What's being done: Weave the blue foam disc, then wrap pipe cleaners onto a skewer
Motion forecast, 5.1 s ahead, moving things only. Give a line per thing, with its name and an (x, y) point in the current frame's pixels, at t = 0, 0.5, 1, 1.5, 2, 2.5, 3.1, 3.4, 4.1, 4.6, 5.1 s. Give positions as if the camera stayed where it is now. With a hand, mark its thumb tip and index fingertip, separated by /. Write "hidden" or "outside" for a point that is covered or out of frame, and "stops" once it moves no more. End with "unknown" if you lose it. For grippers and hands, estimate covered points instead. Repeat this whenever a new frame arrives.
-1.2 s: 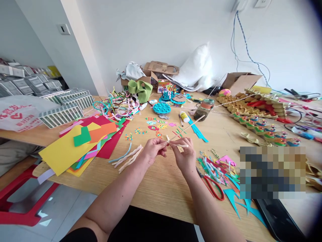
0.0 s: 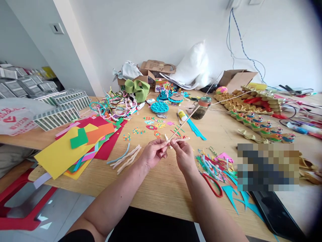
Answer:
wooden skewer: (183, 123) (181, 122) (173, 120) (176, 122) (180, 121) (170, 121) (176, 124) (180, 125) (177, 123) stops
white pipe cleaner: (170, 144) (172, 142) (172, 141) (175, 141) (176, 140) (172, 141) (174, 142) (175, 141) (173, 140) stops
left hand: (168, 144)/(169, 145) (171, 145)/(172, 146) (167, 143)/(166, 144) (172, 146)/(172, 146) (173, 147)/(171, 142) (168, 143)/(166, 143) (172, 149)/(173, 148) (173, 148)/(172, 145) (171, 145)/(170, 147) (172, 146)/(173, 149) (169, 145)/(169, 145)

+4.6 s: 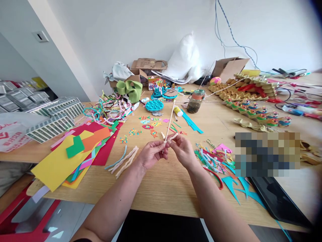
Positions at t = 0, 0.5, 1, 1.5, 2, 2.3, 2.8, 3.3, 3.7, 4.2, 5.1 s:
white pipe cleaner: (169, 140) (167, 139) (166, 139) (165, 142) (165, 142) (164, 141) (164, 145) (165, 142) (164, 140) (165, 142) (164, 140)

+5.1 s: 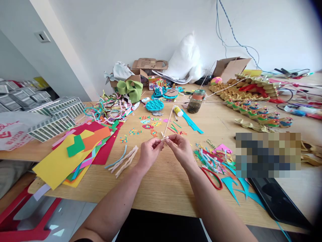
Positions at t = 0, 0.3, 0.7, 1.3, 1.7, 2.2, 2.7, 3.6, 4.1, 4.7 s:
wooden skewer: (168, 122) (169, 123) (170, 125) (168, 124) (170, 125) (171, 125) (172, 125) (171, 126) (172, 129) (173, 130)

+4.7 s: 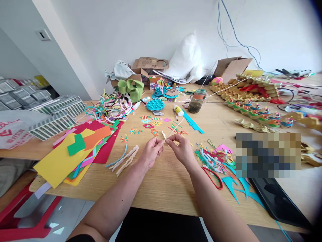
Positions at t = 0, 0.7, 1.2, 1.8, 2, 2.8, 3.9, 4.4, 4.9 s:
left hand: (166, 141)/(162, 145) (164, 141)/(162, 145) (166, 142)/(163, 146) (166, 143)/(164, 148) stops

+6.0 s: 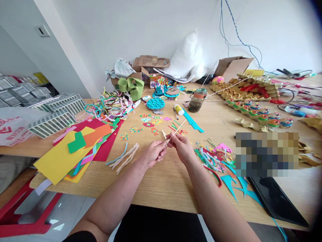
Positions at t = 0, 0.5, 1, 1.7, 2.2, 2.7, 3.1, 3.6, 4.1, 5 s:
wooden skewer: (176, 131) (177, 133) (176, 149) (161, 168) stops
white pipe cleaner: (167, 142) (169, 143) (157, 139) (158, 137) (158, 137) (158, 138) (156, 139) (155, 140) (156, 138) (157, 137)
left hand: (170, 143)/(169, 148) (172, 145)/(171, 151) (160, 135)/(159, 136) (162, 135)/(159, 138) (160, 135)/(159, 138) (160, 135)/(161, 137) (158, 133)/(158, 138) (156, 133)/(156, 137) (159, 134)/(159, 138) (162, 138)/(162, 140)
right hand: (171, 133)/(168, 139) (173, 132)/(171, 138) (169, 139)/(172, 146) (161, 141)/(163, 147) (160, 141)/(162, 145) (160, 142)/(161, 148) (158, 143)/(159, 148) (157, 146)/(158, 150) stops

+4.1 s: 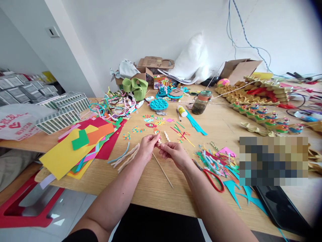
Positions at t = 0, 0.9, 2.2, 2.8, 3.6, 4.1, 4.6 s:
white pipe cleaner: (158, 139) (160, 138) (159, 140) (159, 140) (193, 94) (145, 121) (165, 133)
left hand: (161, 135)/(161, 139) (164, 139)/(164, 141) (162, 135)/(162, 138) (161, 135)/(161, 141) (148, 129)/(152, 134) (145, 130)/(151, 136) (162, 133)/(163, 140)
right hand: (160, 144)/(160, 150) (158, 146)/(161, 151) (161, 149)/(162, 152) (161, 149)/(162, 153) (186, 95)/(180, 100) (144, 126)/(146, 129) (161, 136)/(163, 145)

